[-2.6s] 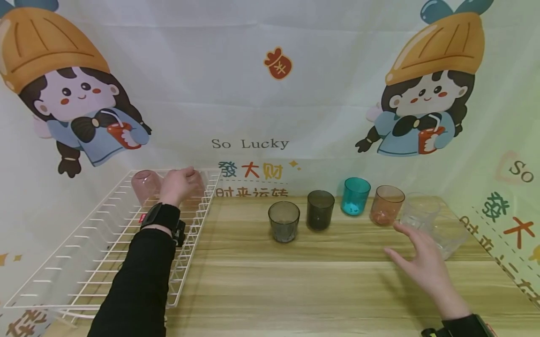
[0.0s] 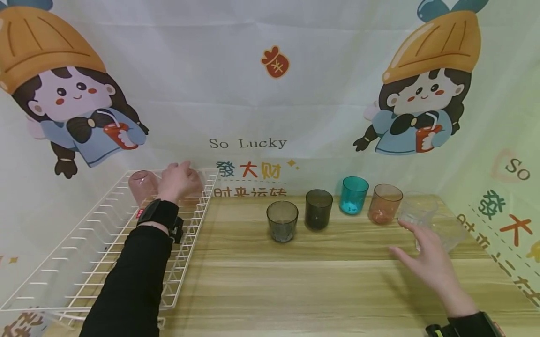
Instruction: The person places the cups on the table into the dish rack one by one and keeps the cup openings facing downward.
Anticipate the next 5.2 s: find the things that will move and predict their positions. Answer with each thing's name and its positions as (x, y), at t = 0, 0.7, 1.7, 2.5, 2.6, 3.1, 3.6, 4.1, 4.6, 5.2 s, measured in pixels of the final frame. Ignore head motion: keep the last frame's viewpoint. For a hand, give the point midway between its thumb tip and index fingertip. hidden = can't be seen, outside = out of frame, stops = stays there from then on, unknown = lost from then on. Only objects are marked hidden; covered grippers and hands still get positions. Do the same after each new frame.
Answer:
clear ribbed glass mug: (448, 236) (448, 236) (448, 236) (434, 234) (434, 233) (434, 235) (434, 238) (433, 241) (427, 242) (414, 237)
left hand: (193, 171) (193, 169) (198, 178) (203, 185) (203, 185) (206, 186) (207, 188) (211, 189) (218, 190) (226, 192)
right hand: (378, 230) (382, 226) (395, 227) (406, 226) (407, 226) (407, 230) (412, 233) (411, 237) (409, 237) (396, 233)

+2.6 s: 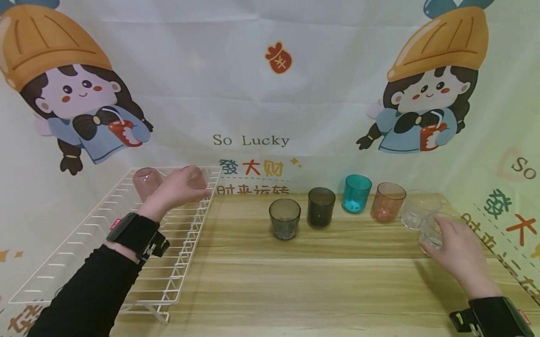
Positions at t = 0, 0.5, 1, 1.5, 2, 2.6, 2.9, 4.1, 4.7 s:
clear ribbed glass mug: (437, 232) (437, 234) (438, 237) (436, 239) (430, 241) (416, 235) (406, 232) (365, 214) (340, 208)
left hand: (206, 183) (209, 183) (210, 185) (214, 186) (221, 188) (228, 190) (235, 189) (251, 191) (257, 191)
right hand: (410, 226) (410, 229) (415, 232) (415, 236) (412, 236) (399, 232) (388, 230) (358, 216) (341, 208)

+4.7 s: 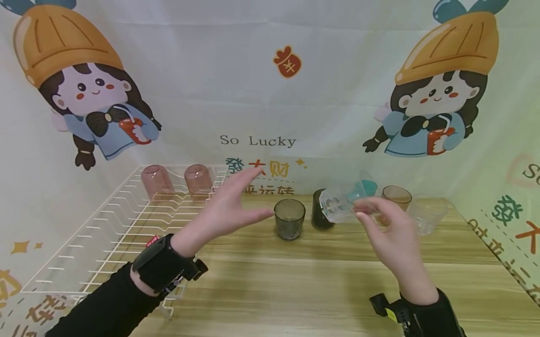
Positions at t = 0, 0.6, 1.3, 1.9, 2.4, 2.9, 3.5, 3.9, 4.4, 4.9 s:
clear ribbed glass mug: (344, 202) (334, 195) (321, 196) (313, 198) (313, 200) (309, 200) (297, 195) (279, 190) (262, 184) (246, 183)
left hand: (263, 188) (273, 189) (285, 193) (291, 197) (292, 198) (289, 197) (276, 193) (260, 187) (243, 183) (231, 179)
right hand: (345, 207) (334, 201) (323, 208) (317, 209) (317, 211) (322, 208) (326, 206) (331, 208) (340, 213) (345, 216)

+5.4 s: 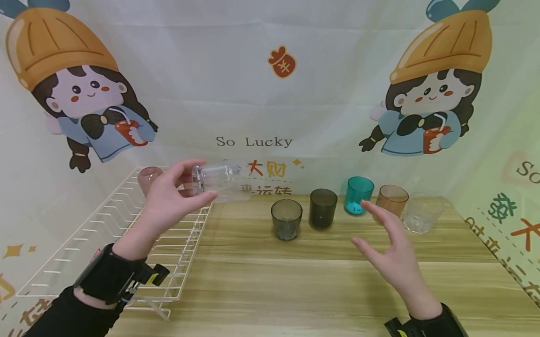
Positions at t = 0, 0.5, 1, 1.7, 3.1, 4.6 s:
clear ribbed glass mug: (222, 182) (207, 181) (190, 182) (173, 183) (158, 196) (143, 206)
left hand: (209, 177) (197, 176) (184, 174) (172, 173) (162, 187) (145, 198)
right hand: (346, 218) (350, 219) (353, 221) (360, 222) (371, 226) (381, 222)

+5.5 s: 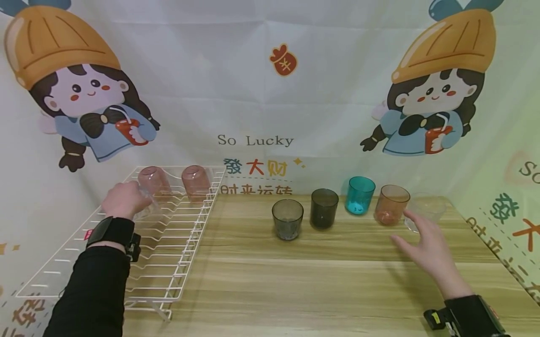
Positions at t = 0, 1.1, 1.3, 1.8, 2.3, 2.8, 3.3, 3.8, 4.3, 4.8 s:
left hand: (149, 195) (146, 193) (147, 188) (152, 182) (150, 181) (152, 178) (156, 179) (164, 179) (176, 183) (195, 181)
right hand: (382, 219) (387, 208) (391, 206) (396, 205) (398, 206) (398, 206) (398, 207) stops

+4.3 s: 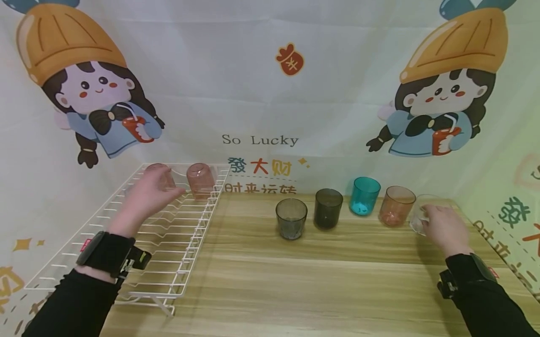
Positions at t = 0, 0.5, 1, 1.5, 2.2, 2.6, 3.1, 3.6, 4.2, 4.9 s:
wide clear glass mug: (429, 214) (429, 214) (437, 220) (444, 218) (426, 205) (409, 198) (391, 192) (372, 190) (353, 191) (328, 195)
left hand: (181, 181) (200, 179) (217, 187) (224, 191) (233, 196) (237, 196) (247, 197) (255, 195) (265, 199) (276, 201)
right hand: (404, 212) (405, 212) (418, 218) (425, 219) (411, 212) (398, 208) (384, 205) (368, 205) (353, 207) (333, 213)

